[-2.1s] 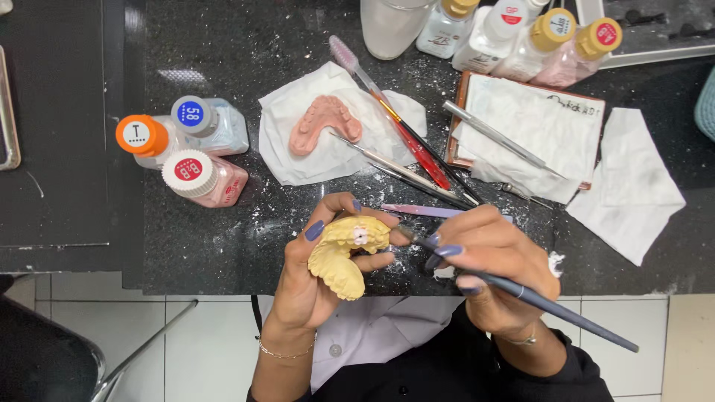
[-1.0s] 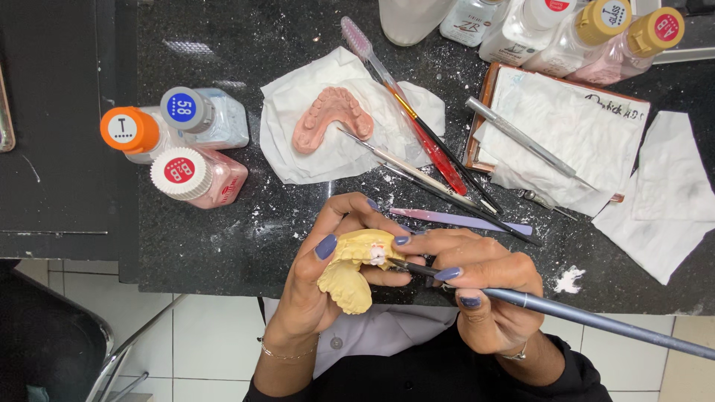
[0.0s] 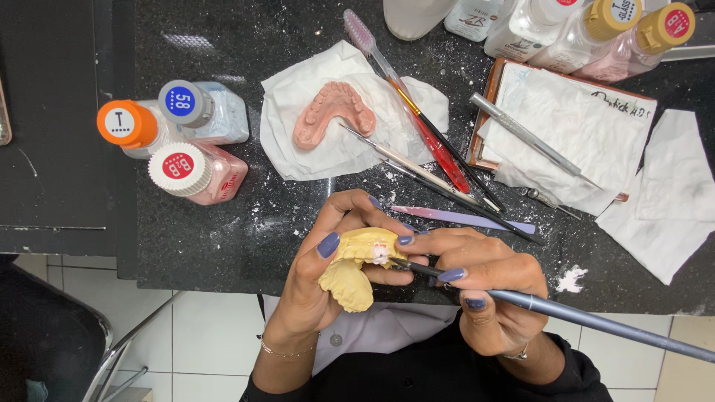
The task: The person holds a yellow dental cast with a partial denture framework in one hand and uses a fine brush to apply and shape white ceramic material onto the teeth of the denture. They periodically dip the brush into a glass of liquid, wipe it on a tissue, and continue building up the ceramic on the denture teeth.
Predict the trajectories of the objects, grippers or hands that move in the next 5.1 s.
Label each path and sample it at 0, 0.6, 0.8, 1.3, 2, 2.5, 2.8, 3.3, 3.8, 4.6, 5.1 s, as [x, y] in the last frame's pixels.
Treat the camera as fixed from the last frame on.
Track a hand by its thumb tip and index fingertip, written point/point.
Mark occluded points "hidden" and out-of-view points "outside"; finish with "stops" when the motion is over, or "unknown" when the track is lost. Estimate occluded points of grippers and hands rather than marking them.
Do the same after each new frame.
yellow dental cast: [354, 262] [359, 275] [369, 278] [384, 281] [405, 279] [409, 282] [410, 282] [410, 274] [414, 274] [430, 284] [439, 292]
blue-handled fine brush: [550, 308] [549, 326] [562, 330] [583, 337] [614, 334] [620, 337] [622, 336] [618, 324] [629, 325] [655, 348] [661, 367]
left hand: [331, 234]/[373, 203] [339, 246]/[376, 215] [349, 249]/[385, 218] [368, 254]/[400, 221] [389, 252]/[419, 217] [394, 258]/[422, 219] [395, 256]/[423, 219] [393, 249]/[422, 212] [399, 246]/[426, 213] [416, 258]/[438, 220] [428, 270]/[447, 227]
right hand: [470, 292]/[461, 272] [469, 306]/[459, 287] [481, 310]/[470, 290] [500, 318]/[490, 296] [529, 315]/[516, 294] [540, 320]/[527, 296] [539, 318]/[533, 294] [534, 308]/[519, 288] [544, 308]/[527, 289] [564, 327]/[544, 303] [566, 340]/[553, 316]

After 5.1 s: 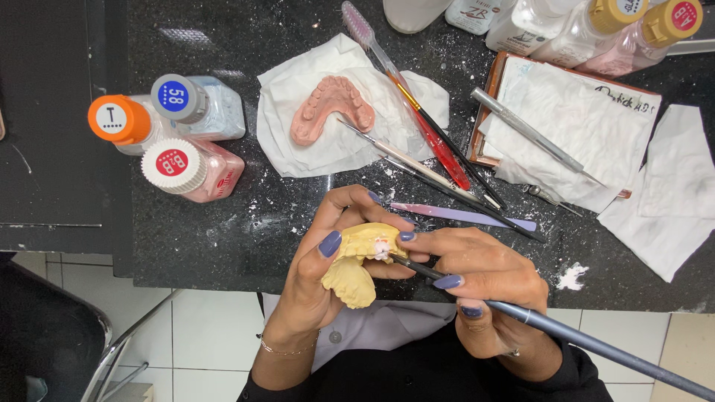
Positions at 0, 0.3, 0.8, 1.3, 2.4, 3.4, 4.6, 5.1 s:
yellow dental cast: [356, 259] [359, 254] [360, 257] [350, 260] [339, 281] [330, 254] [299, 278] [302, 314]
blue-handled fine brush: [543, 322] [555, 313] [551, 318] [538, 320] [525, 321] [551, 363] hidden outside
left hand: [337, 235]/[373, 198] [338, 230]/[375, 194] [340, 234]/[377, 197] [330, 237]/[369, 199] [315, 262]/[360, 214] [294, 210]/[351, 192] [274, 246]/[302, 233] [272, 286]/[303, 269]
right hand: [463, 300]/[455, 277] [475, 292]/[471, 270] [474, 297]/[471, 274] [460, 301]/[451, 278] [455, 312]/[444, 286] [479, 323]/[485, 304] unknown

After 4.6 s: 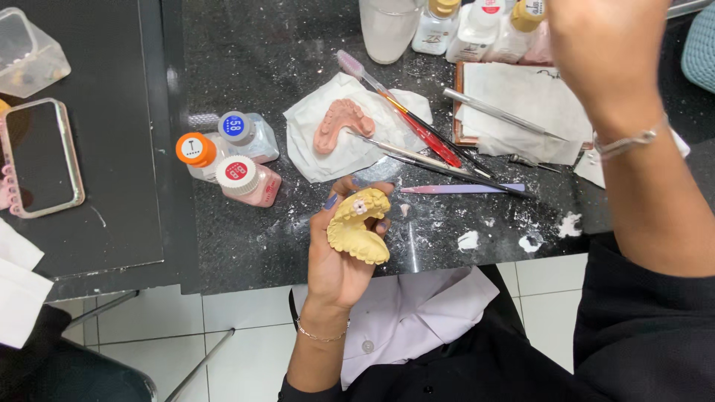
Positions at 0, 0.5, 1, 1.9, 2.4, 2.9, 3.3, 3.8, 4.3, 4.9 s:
yellow dental cast: [354, 224] [362, 250] [366, 252] [365, 252] [366, 236] [370, 219] [363, 212] [362, 214] [361, 220] [361, 225]
blue-handled fine brush: hidden outside outside outside outside [542, 240] [495, 229] [478, 244] [477, 252] [473, 259]
left hand: [332, 201]/[351, 189] [336, 227]/[357, 212] [339, 230]/[359, 214] [337, 231]/[357, 213] [337, 215]/[356, 198] [340, 200]/[360, 184] [340, 200]/[347, 185] [343, 203]/[347, 189] [341, 208]/[346, 194] [341, 214]/[345, 197]

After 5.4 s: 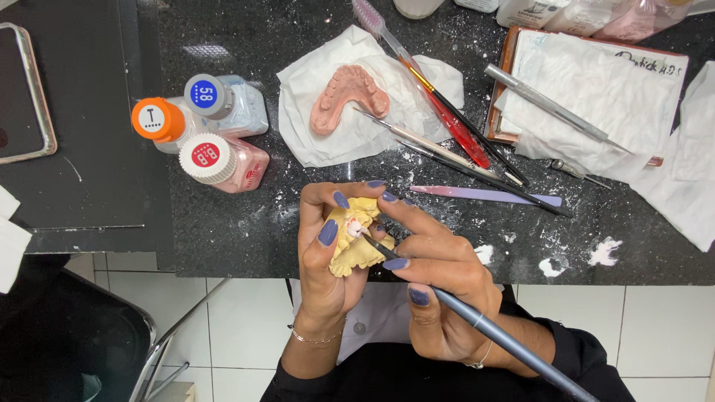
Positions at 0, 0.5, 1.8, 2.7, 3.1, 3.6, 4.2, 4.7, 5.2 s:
yellow dental cast: [354, 238] [356, 240] [361, 259] [359, 266] [359, 268] [358, 269] [361, 269] [360, 271] [362, 265]
blue-handled fine brush: [485, 326] [494, 324] [528, 328] [523, 340] [526, 336] [520, 339] [520, 346] [508, 352] [478, 363]
left hand: [330, 223]/[337, 200] [331, 229]/[338, 204] [348, 225]/[376, 188] [345, 231]/[375, 194] [345, 232]/[375, 199] [344, 235]/[374, 199] [348, 236]/[378, 203] stops
right hand: [414, 282]/[409, 261] [423, 284]/[414, 261] [454, 284]/[435, 270] [451, 296]/[433, 278] [456, 297]/[435, 280] [446, 297]/[430, 279] [450, 309]/[437, 286] [437, 314]/[430, 290] [434, 323]/[427, 300]

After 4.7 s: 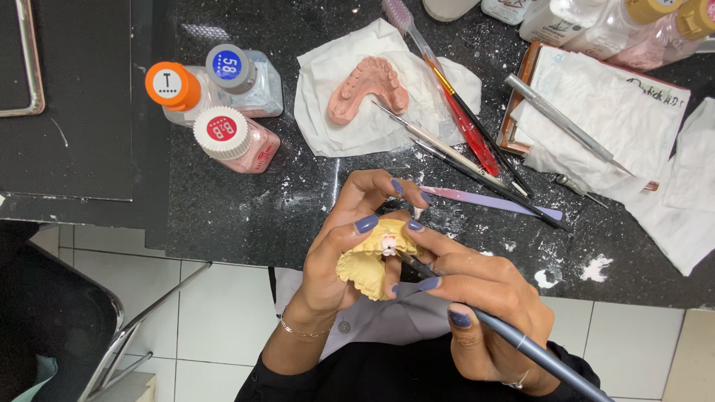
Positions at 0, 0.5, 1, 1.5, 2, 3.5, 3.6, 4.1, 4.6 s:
blue-handled fine brush: [521, 341] [489, 350] [491, 346] [487, 340] [490, 339] [482, 344] [482, 346] [476, 346] [495, 349]
left hand: [363, 220]/[393, 187] [364, 221]/[389, 186] [363, 221]/[389, 186] [360, 219]/[388, 187] [361, 219]/[385, 188] [355, 223]/[381, 191] [355, 224]/[381, 193] [352, 229]/[380, 197] [353, 230]/[381, 198]
right hand: [451, 300]/[443, 277] [446, 310]/[439, 286] [445, 301]/[436, 280] [440, 299]/[433, 282] [444, 300]/[435, 281] [435, 300]/[428, 281] [435, 302]/[426, 283] [435, 305]/[428, 287] [448, 312]/[437, 290]

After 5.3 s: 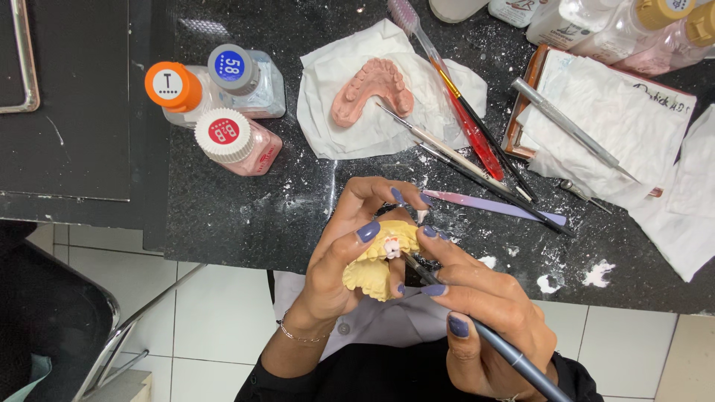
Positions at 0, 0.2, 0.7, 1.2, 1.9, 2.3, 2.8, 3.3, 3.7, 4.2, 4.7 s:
yellow dental cast: [375, 258] [376, 259] [377, 259] [378, 260] [378, 263] [376, 276] [364, 281] [375, 277] [379, 281] [384, 278] [391, 276]
blue-handled fine brush: [504, 348] [506, 349] [500, 349] [504, 354] [527, 359] [654, 330] [542, 191] [475, 120] [478, 159] [485, 152] [485, 152]
left hand: [365, 229]/[392, 196] [366, 230]/[391, 196] [366, 231]/[391, 197] [368, 230]/[392, 198] [368, 229]/[395, 196] [371, 223]/[401, 193] [343, 225]/[387, 222] [352, 216]/[406, 221] [361, 219]/[411, 217] [369, 216]/[412, 218] [375, 215]/[417, 213]
right hand: [458, 308]/[448, 288] [458, 308]/[447, 287] [456, 311]/[446, 291] [462, 315]/[451, 295] [484, 324]/[474, 294] [593, 306]/[601, 286] [564, 242]/[580, 233] [508, 176]/[550, 179] [547, 189]/[563, 190] outside [691, 400]/outside

